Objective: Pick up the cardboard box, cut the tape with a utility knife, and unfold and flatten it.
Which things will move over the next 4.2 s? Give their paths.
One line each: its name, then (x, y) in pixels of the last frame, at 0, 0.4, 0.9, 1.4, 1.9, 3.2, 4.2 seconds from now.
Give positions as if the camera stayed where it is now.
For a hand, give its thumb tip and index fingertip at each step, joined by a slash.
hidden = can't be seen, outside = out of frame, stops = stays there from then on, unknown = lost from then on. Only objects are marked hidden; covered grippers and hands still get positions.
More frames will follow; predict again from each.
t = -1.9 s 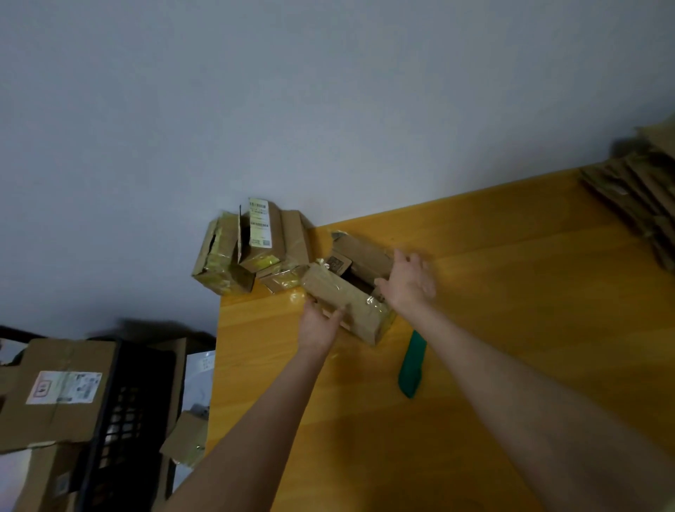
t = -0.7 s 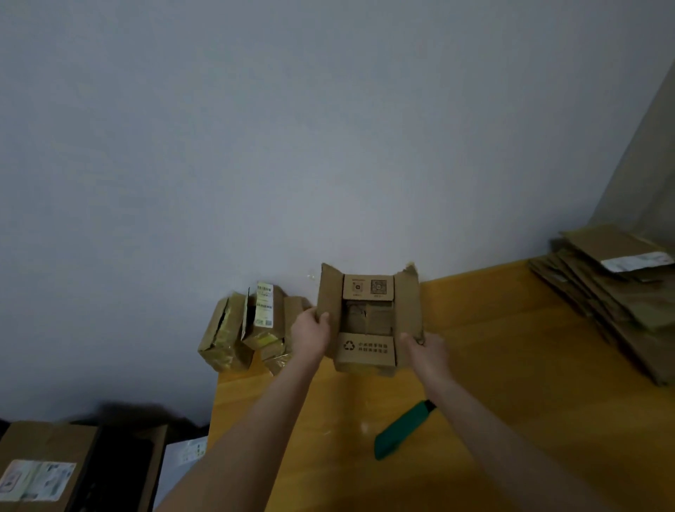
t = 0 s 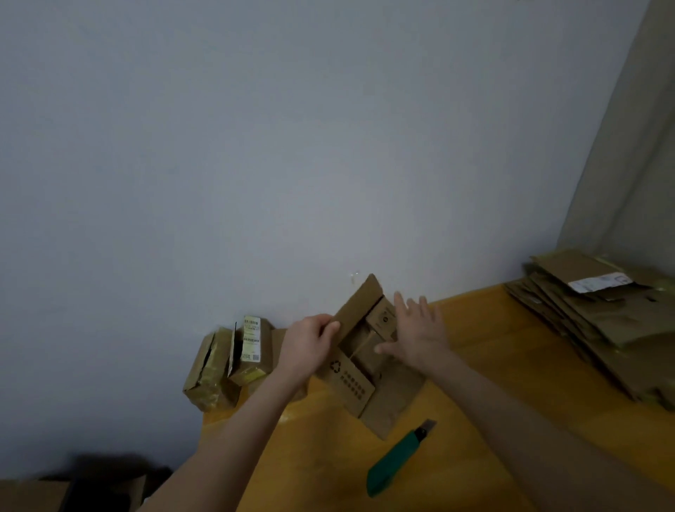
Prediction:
cardboard box with Mi logo and shipping label: (369, 357) (350, 347) (337, 344) (355, 356) (363, 376) (353, 369) (373, 414)
left hand: (337, 318)/(341, 331) (309, 302)/(314, 302) (317, 346)/(268, 328) (286, 328)/(301, 330) (325, 335)/(324, 327) (318, 365)/(310, 366) (328, 368)/(335, 367)
right hand: (376, 343)/(401, 288) (401, 309)/(402, 327) (387, 324)/(387, 341) (447, 324)/(412, 339) (399, 360)/(400, 344) (377, 373)/(396, 336) (376, 382)/(377, 348)

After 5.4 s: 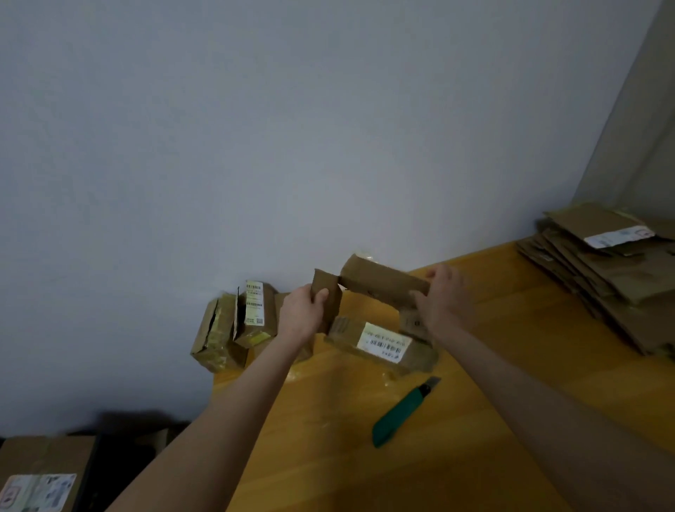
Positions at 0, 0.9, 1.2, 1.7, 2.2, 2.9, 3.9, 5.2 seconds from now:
cardboard box with Mi logo and shipping label: (380, 315) (393, 324) (388, 322) (378, 316) (357, 316) (320, 322) (375, 391) (371, 389)
left hand: (324, 286)/(321, 298) (345, 297)/(343, 313) (332, 293)/(335, 305) (309, 289)/(319, 291) (296, 289)/(311, 283) (269, 332)/(268, 328) (325, 416)/(294, 404) (371, 398)/(357, 370)
right hand: (413, 288)/(427, 276) (405, 318)/(429, 315) (415, 314)/(425, 318) (450, 294)/(424, 312) (399, 332)/(407, 349) (396, 320)/(403, 304) (397, 382)/(400, 350) (372, 392)/(371, 364)

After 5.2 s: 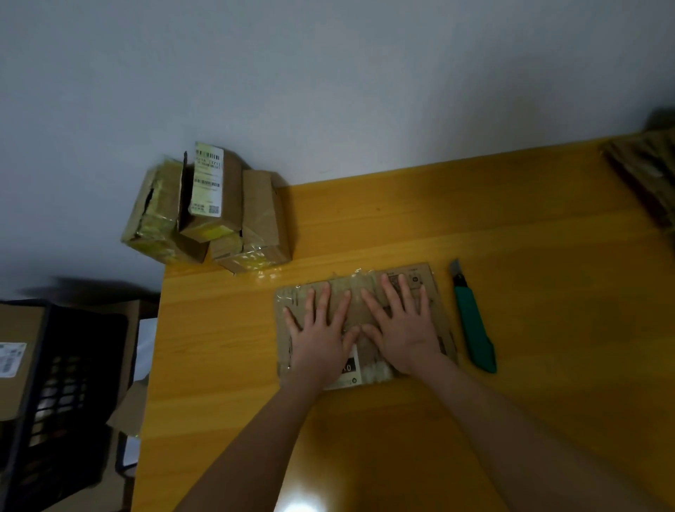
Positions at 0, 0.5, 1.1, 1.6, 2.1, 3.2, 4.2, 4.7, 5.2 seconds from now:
cardboard box with Mi logo and shipping label: (362, 326) (361, 322) (511, 222) (557, 216) (574, 225) stops
small cardboard box with yellow tape and white label: (211, 193) (211, 193) (211, 193) (211, 193) (211, 193) (213, 190) (348, 269) (317, 298) (284, 310)
green utility knife: (472, 319) (472, 319) (472, 319) (472, 319) (472, 319) (472, 319) (472, 319) (426, 319) (335, 318)
left hand: (358, 325)/(345, 289) (295, 313)/(281, 307) (444, 205)/(443, 184) (529, 193)/(499, 166) (497, 226)/(490, 187) (172, 226)/(171, 201) (345, 267)/(329, 257) (305, 298)/(297, 290) (270, 340)/(259, 279)
right hand: (362, 320)/(366, 284) (371, 347)/(390, 299) (609, 244)/outside (602, 231)/(636, 192) (548, 218)/(569, 173) (188, 196)/(224, 192) (368, 278)/(367, 274) (430, 326)/(439, 310) (324, 310)/(331, 302)

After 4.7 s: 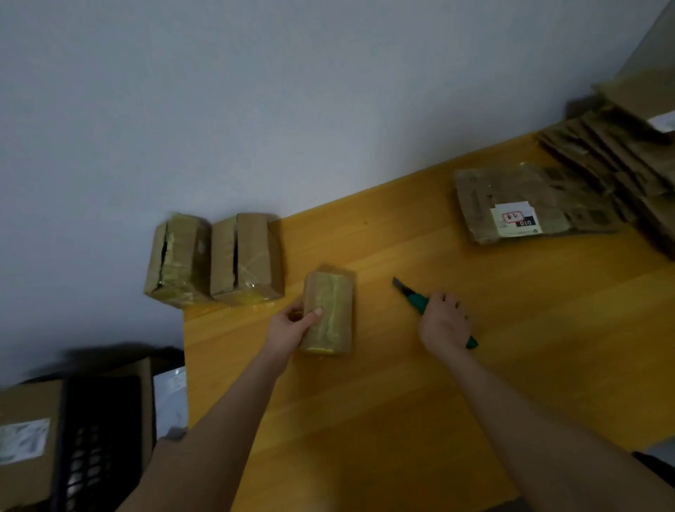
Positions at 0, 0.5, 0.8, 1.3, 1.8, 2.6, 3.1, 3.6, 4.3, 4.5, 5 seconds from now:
small cardboard box with yellow tape and white label: (328, 311) (302, 327) (299, 334) (288, 331) (289, 330) (291, 346) (280, 338) (273, 319) (273, 293) (267, 277) (266, 326)
green utility knife: (427, 308) (350, 323) (334, 336) (345, 354) (343, 358) (341, 354) (300, 335) (287, 337) (297, 355) (304, 357) (306, 342)
left hand: (321, 310)/(310, 306) (297, 354)/(275, 303) (289, 378)/(266, 315) (271, 367)/(266, 305) (271, 367)/(267, 303) (293, 375)/(260, 321) (255, 345)/(249, 336) (251, 327)/(241, 321) (248, 303)/(239, 300) (235, 289)/(230, 291) (245, 344)/(216, 342)
right hand: (432, 313)/(437, 298) (339, 317)/(343, 310) (325, 335)/(329, 321) (336, 349)/(331, 327) (330, 355)/(323, 329) (331, 345)/(334, 355) (292, 328)/(296, 334) (280, 325)/(278, 285) (288, 345)/(285, 305) (295, 348)/(289, 313) (306, 328)/(302, 328)

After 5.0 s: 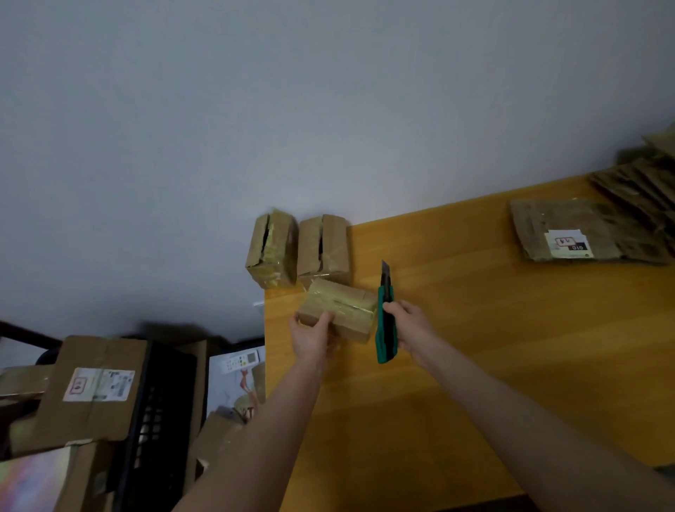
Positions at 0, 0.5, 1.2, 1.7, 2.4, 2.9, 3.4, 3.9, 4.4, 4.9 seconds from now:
small cardboard box with yellow tape and white label: (339, 309) (357, 322) (358, 327) (360, 326) (340, 347) (342, 348) (341, 343) (339, 288) (343, 259) (359, 239)
green utility knife: (386, 315) (391, 326) (408, 352) (415, 367) (400, 325) (384, 328) stops
left hand: (332, 312)/(304, 311) (358, 347)/(345, 292) (359, 351)/(352, 302) (358, 350)/(351, 301) (346, 344)/(320, 309) (349, 354)/(321, 313) (331, 339)/(318, 321) (311, 276)/(313, 278) (312, 237)/(318, 248) (332, 212)/(329, 240)
right hand: (385, 305)/(380, 307) (386, 314)/(385, 316) (400, 345)/(391, 324) (407, 361)/(394, 345) (396, 329)/(407, 298) (342, 348)/(353, 353) (345, 340)/(352, 343) (334, 280)/(351, 275) (357, 254)/(354, 247) (380, 225)/(405, 206)

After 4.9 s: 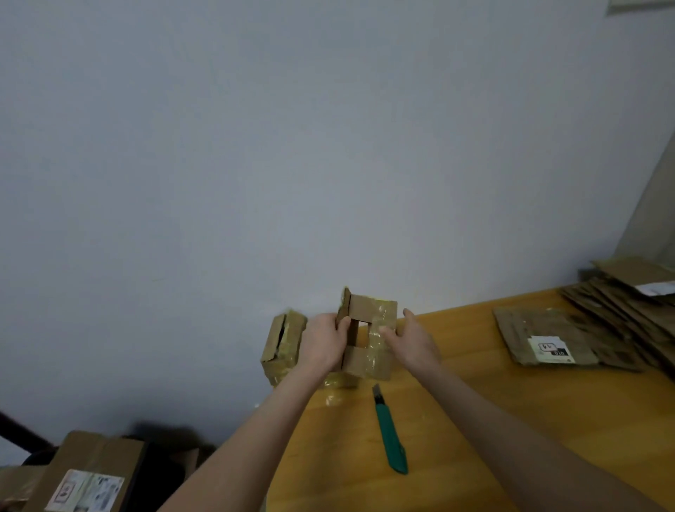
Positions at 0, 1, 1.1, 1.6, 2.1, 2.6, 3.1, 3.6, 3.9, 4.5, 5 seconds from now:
small cardboard box with yellow tape and white label: (366, 336) (365, 325) (369, 326) (374, 346) (368, 317) (372, 321) (392, 327) (376, 331) (390, 336) (394, 314) (386, 324)
left hand: (346, 313)/(343, 335) (330, 303)/(330, 323) (336, 302)/(334, 324) (363, 305)/(350, 333) (348, 318)/(317, 312) (325, 327)/(335, 328) (353, 316)/(353, 304) (353, 321)/(362, 319) (361, 332)/(372, 331) (351, 313)/(344, 300) (342, 318)/(350, 325)
right hand: (383, 324)/(402, 310) (403, 313)/(397, 320) (405, 312)/(402, 305) (374, 332)/(390, 292) (408, 303)/(406, 321) (416, 313)/(406, 317) (412, 329)/(408, 314) (427, 305)/(408, 322) (392, 338)/(402, 336) (431, 310)/(420, 329) (424, 317)/(418, 320)

